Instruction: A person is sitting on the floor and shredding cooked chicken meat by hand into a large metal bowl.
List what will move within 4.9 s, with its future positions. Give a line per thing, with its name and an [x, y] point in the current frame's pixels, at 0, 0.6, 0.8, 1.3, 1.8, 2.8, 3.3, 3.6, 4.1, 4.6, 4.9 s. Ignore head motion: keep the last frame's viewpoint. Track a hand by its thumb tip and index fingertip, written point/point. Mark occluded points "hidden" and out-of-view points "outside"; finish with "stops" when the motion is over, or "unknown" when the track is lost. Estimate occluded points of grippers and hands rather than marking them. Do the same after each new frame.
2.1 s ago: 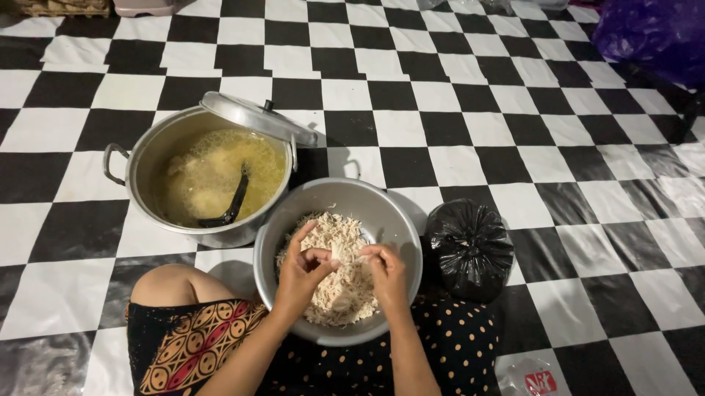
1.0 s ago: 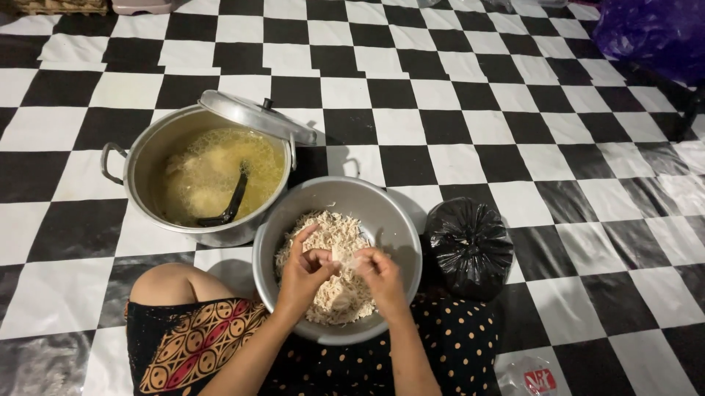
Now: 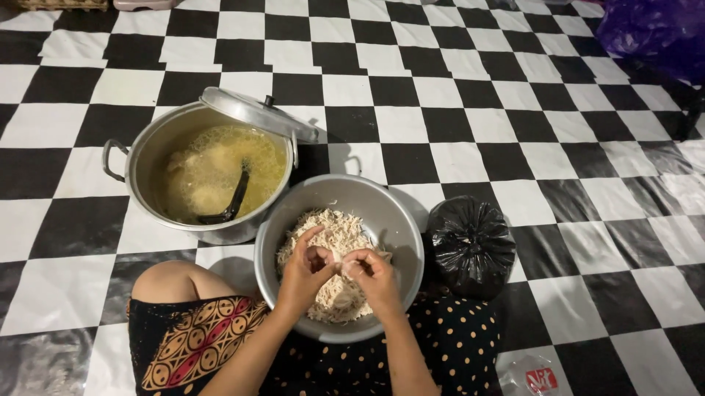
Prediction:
piece of cooked chicken: [344, 267] [343, 269] [362, 256] [355, 259] [356, 260] [369, 250] hidden hidden hidden hidden hidden
left hand: [338, 268]/[321, 228] [341, 270]/[323, 227] [343, 268]/[321, 224] [342, 266]/[323, 223] [344, 265]/[325, 224] [337, 261]/[327, 240] [335, 268]/[340, 273] [339, 268]/[338, 272] [340, 270]/[338, 265] [341, 268]/[339, 266] [335, 257]/[334, 254]
right hand: [349, 264]/[345, 259] [347, 267]/[345, 262] [368, 253]/[362, 248] [364, 255]/[361, 248] [367, 251]/[361, 247] [375, 257]/[368, 247] [364, 267]/[360, 256] [350, 276]/[346, 258] [346, 266]/[348, 256] [352, 266]/[350, 260] [359, 263]/[354, 254]

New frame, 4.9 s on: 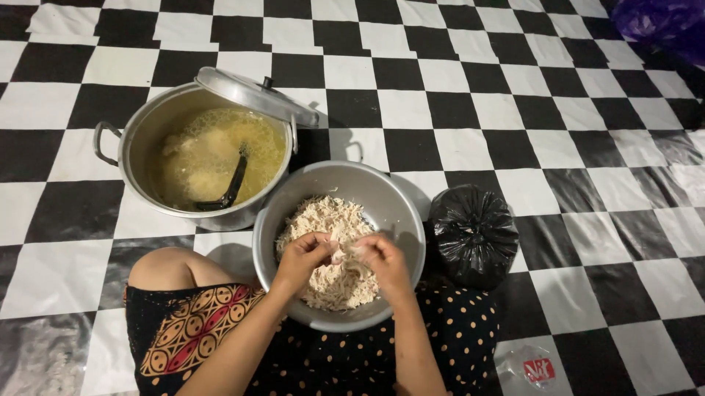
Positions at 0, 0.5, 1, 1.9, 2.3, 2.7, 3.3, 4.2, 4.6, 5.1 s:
left hand: [337, 246]/[336, 243] [340, 255]/[331, 243] [341, 250]/[332, 237] [342, 254]/[341, 259] [339, 250]/[335, 256] [334, 253]/[337, 253] [336, 254]/[325, 220] [339, 258]/[321, 215] [338, 259]/[322, 217] [337, 257]/[333, 255]
right hand: [362, 252]/[357, 244] [354, 251]/[356, 243] [356, 251]/[353, 242] [349, 254]/[351, 242] [346, 252]/[348, 241] [343, 254]/[345, 245] [354, 251]/[356, 241] [350, 253]/[351, 248] stops

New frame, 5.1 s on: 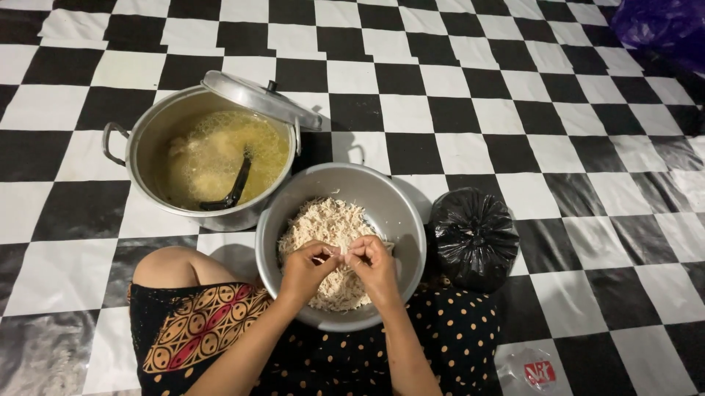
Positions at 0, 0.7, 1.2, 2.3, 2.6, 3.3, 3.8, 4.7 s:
left hand: [339, 259]/[335, 257] [332, 250]/[331, 252] [342, 255]/[338, 257] [333, 251]/[336, 258] [335, 256]/[335, 236] [337, 259]/[326, 223] [336, 259]/[320, 218] [341, 256]/[338, 255]
right hand: [348, 257]/[351, 247] [359, 248]/[360, 243] [365, 252]/[361, 245] [344, 254]/[346, 244] [351, 255]/[350, 251] [349, 258]/[350, 253] [357, 256]/[354, 251] [358, 257]/[354, 244]

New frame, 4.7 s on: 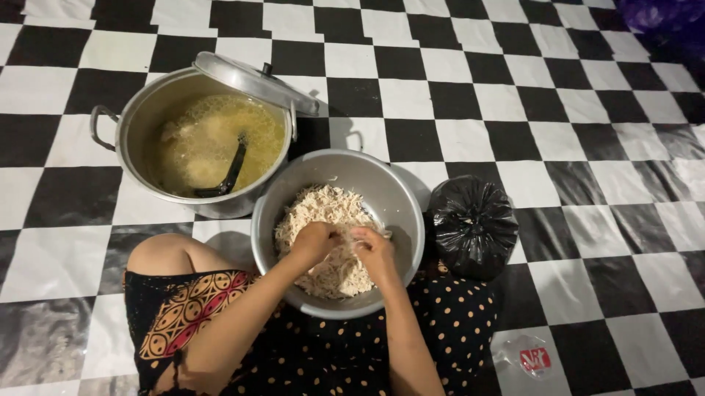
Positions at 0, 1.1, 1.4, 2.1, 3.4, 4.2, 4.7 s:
piece of cooked chicken: hidden [344, 242] [362, 230] [352, 238] [341, 240] stops
left hand: [339, 244]/[337, 243] [340, 254]/[339, 255] [322, 237]/[327, 232] [344, 250]/[343, 245] [337, 246]/[333, 240] stops
right hand: [357, 246]/[353, 232] [353, 247]/[348, 239] [369, 236]/[363, 228] [352, 248]/[363, 232] stops

